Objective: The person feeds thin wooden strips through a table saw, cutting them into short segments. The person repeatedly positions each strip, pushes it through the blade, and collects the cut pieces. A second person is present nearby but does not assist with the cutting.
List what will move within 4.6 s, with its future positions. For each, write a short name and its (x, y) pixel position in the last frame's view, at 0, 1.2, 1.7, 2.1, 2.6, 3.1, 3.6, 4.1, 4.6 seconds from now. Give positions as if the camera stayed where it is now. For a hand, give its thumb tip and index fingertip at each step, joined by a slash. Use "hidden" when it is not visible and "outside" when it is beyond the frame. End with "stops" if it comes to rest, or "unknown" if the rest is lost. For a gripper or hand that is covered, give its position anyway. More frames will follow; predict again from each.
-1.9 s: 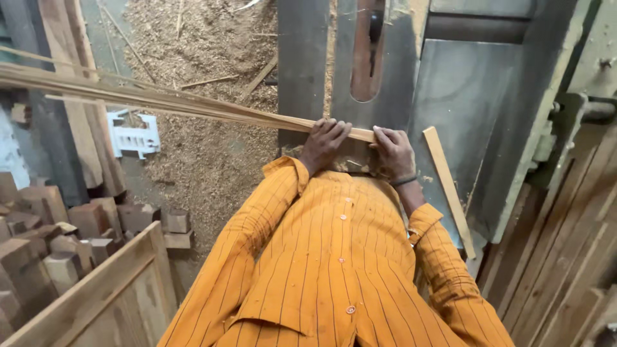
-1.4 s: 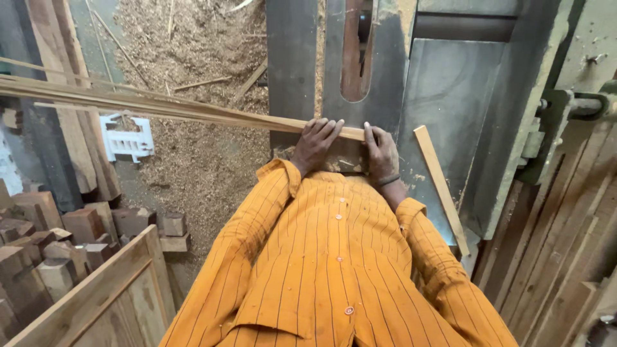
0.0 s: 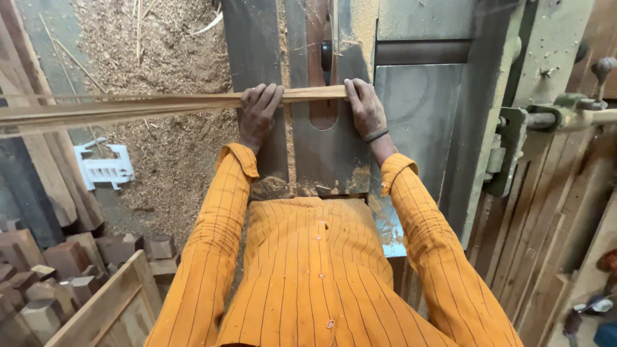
bundle of long thin wooden strips: (178, 104) (157, 123) (133, 146) (121, 137) (175, 127) (181, 109) (186, 95) (175, 88) (160, 104)
bunch of short wooden pieces: hidden (351, 111) (290, 125) (275, 93) hidden hidden hidden hidden hidden
bunch of short wooden pieces: hidden hidden hidden hidden hidden hidden hidden (345, 70) (351, 116)
left hand: (271, 104)/(280, 86) (261, 118)/(269, 101) (275, 178)/(283, 161) (286, 179)/(295, 164) (307, 151)/(315, 136) (301, 115)/(310, 97) (295, 98)/(304, 80) (292, 73)/(304, 52) (289, 124)/(295, 110)
right hand: (355, 99)/(349, 78) (360, 118)/(359, 101) (300, 134)/(295, 117) (278, 110)/(284, 83) (349, 158)/(354, 138) (359, 112)/(352, 95) (354, 93)/(347, 76) (353, 78)/(351, 59) (354, 124)/(357, 108)

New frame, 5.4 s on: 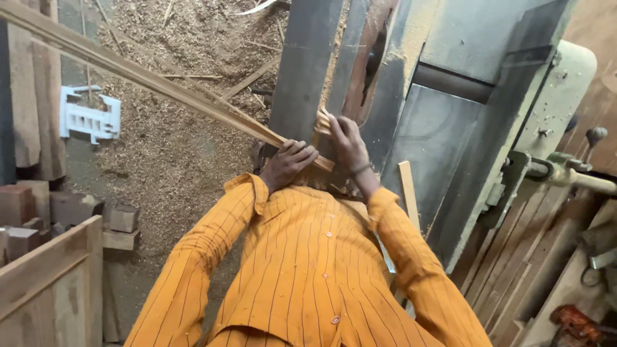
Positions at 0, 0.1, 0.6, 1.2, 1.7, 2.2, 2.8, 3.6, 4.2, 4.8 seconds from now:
bundle of long thin wooden strips: (169, 90) (166, 86) (192, 99) (197, 72) (198, 77) (218, 58) (232, 43) (227, 43) (231, 44) (219, 43)
bunch of short wooden pieces: (325, 122) (313, 104) (308, 96) hidden hidden hidden hidden hidden hidden hidden
left hand: (306, 164)/(315, 151) (306, 164)/(315, 152) (322, 158)/(333, 144) (303, 132)/(312, 114) (286, 129)/(288, 114) (302, 90)/(303, 75) (301, 73)/(305, 59) (297, 73)/(306, 59) (299, 69)/(307, 57) (299, 63)/(310, 48)
right hand: (330, 137)/(331, 116) (316, 118)/(319, 96) (354, 159)/(360, 140) (357, 165)/(360, 146) (359, 162)/(362, 144) (379, 117)/(382, 98) (384, 104)/(386, 84) (383, 107)/(388, 81) (388, 103)/(388, 80) (390, 97)/(391, 73)

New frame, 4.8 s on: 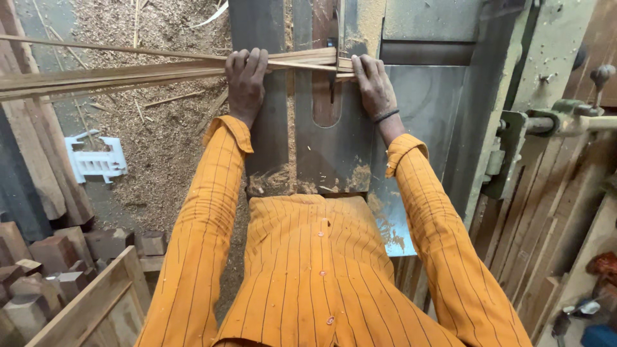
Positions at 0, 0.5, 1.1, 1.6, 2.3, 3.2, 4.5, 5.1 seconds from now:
bundle of long thin wooden strips: (169, 72) (164, 98) (140, 143) (142, 145) (174, 136) (185, 89) (151, 134) (143, 141)
bunch of short wooden pieces: (347, 66) (355, 108) (290, 106) (292, 111) hidden hidden hidden hidden
bunch of short wooden pieces: hidden hidden hidden hidden hidden hidden (306, 130) (281, 63)
left hand: (257, 68)/(263, 49) (253, 96)/(261, 82) (275, 177)/(282, 162) (279, 177)/(285, 162) (296, 162)/(303, 143) (295, 95)/(296, 79) (292, 176)/(299, 160) (299, 171)/(305, 152)
right hand: (362, 78)/(356, 53) (368, 119)/(363, 97) (305, 116)/(300, 92) (316, 129)/(318, 106) (348, 165)/(350, 148) (355, 97)/(354, 79) (320, 136)/(313, 118) (325, 142)/(329, 122)

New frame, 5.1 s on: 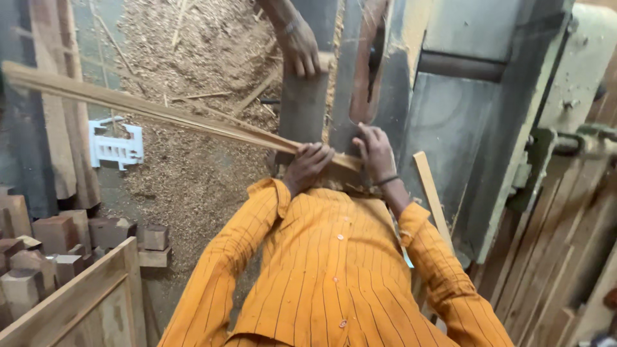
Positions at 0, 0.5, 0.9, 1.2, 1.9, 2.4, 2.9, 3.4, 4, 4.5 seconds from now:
bundle of long thin wooden strips: (181, 118) (208, 108) (210, 100) (220, 75) (230, 69) (214, 63) (203, 125) (205, 129) (228, 100) (234, 91)
bunch of short wooden pieces: hidden hidden hidden hidden hidden (388, 78) (340, 131) (322, 91) hidden hidden
left hand: (323, 168)/(332, 150) (326, 144)/(339, 126) (310, 132)/(315, 117) (314, 106)/(321, 91) (318, 87)/(319, 72) (313, 71)/(320, 57) (307, 173)/(317, 158) (314, 168)/(322, 153) (322, 156)/(338, 133) (329, 116)/(340, 99)
right hand: (355, 141)/(360, 122) (371, 159)/(371, 140) (375, 150)/(375, 131) (386, 123)/(386, 103) (390, 98)/(389, 78) (398, 87)/(396, 68) (351, 140)/(348, 123) (358, 133)/(366, 115) (374, 165)/(374, 144) (385, 125)/(386, 105)

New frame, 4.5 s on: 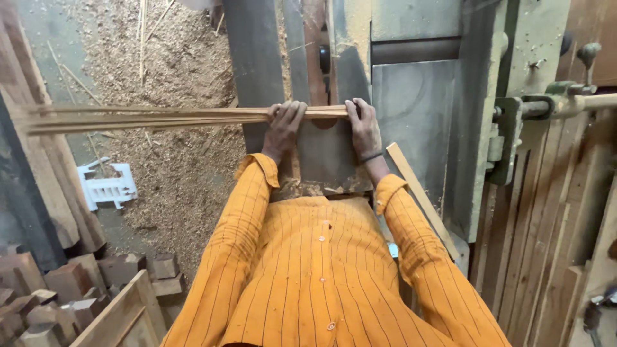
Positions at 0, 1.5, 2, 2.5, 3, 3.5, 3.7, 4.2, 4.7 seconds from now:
bundle of long thin wooden strips: (195, 117) (180, 150) (193, 150) (199, 135) (201, 115) (196, 98) (195, 95) (182, 87) (197, 162)
bunch of short wooden pieces: hidden (292, 117) (288, 90) hidden hidden hidden hidden hidden hidden
bunch of short wooden pieces: hidden hidden hidden hidden hidden hidden hidden (345, 73) (309, 137)
left hand: (297, 121)/(303, 103) (300, 183)/(307, 167) (312, 168)/(318, 151) (297, 151)/(303, 133) (290, 122)/(293, 106) (284, 102)/(288, 85) (283, 97)/(287, 80) (283, 82)/(285, 64) (293, 184)/(299, 169)
right hand: (354, 119)/(350, 99) (300, 125)/(296, 108) (337, 152)/(338, 137) (347, 158)/(342, 141) (354, 122)/(348, 103) (351, 101)/(345, 81) (351, 95)/(345, 74) (356, 78)/(351, 58) (319, 142)/(311, 126)

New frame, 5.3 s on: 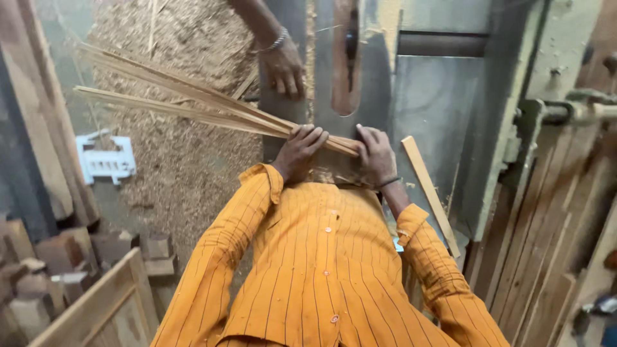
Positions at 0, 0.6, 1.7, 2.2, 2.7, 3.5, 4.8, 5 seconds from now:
bundle of long thin wooden strips: (224, 109) (232, 103) (218, 64) (208, 137) (227, 137) (249, 110) (223, 117) (230, 153)
bunch of short wooden pieces: hidden hidden (362, 55) (341, 130) (307, 92) hidden hidden hidden
bunch of short wooden pieces: hidden hidden hidden hidden hidden hidden (365, 127) (326, 125)
left hand: (315, 155)/(325, 134) (308, 131)/(319, 114) (304, 64)/(317, 44) (305, 166)/(309, 147) (313, 161)/(321, 140) (303, 121)/(311, 105) (298, 134)/(301, 117) (298, 168)/(306, 153)
right hand: (354, 144)/(359, 125) (364, 141)/(364, 121) (374, 67)/(370, 44) (353, 141)/(348, 121) (345, 145)/(347, 125) (372, 127)/(369, 108) (373, 137)/(374, 120) (338, 134)/(334, 116)

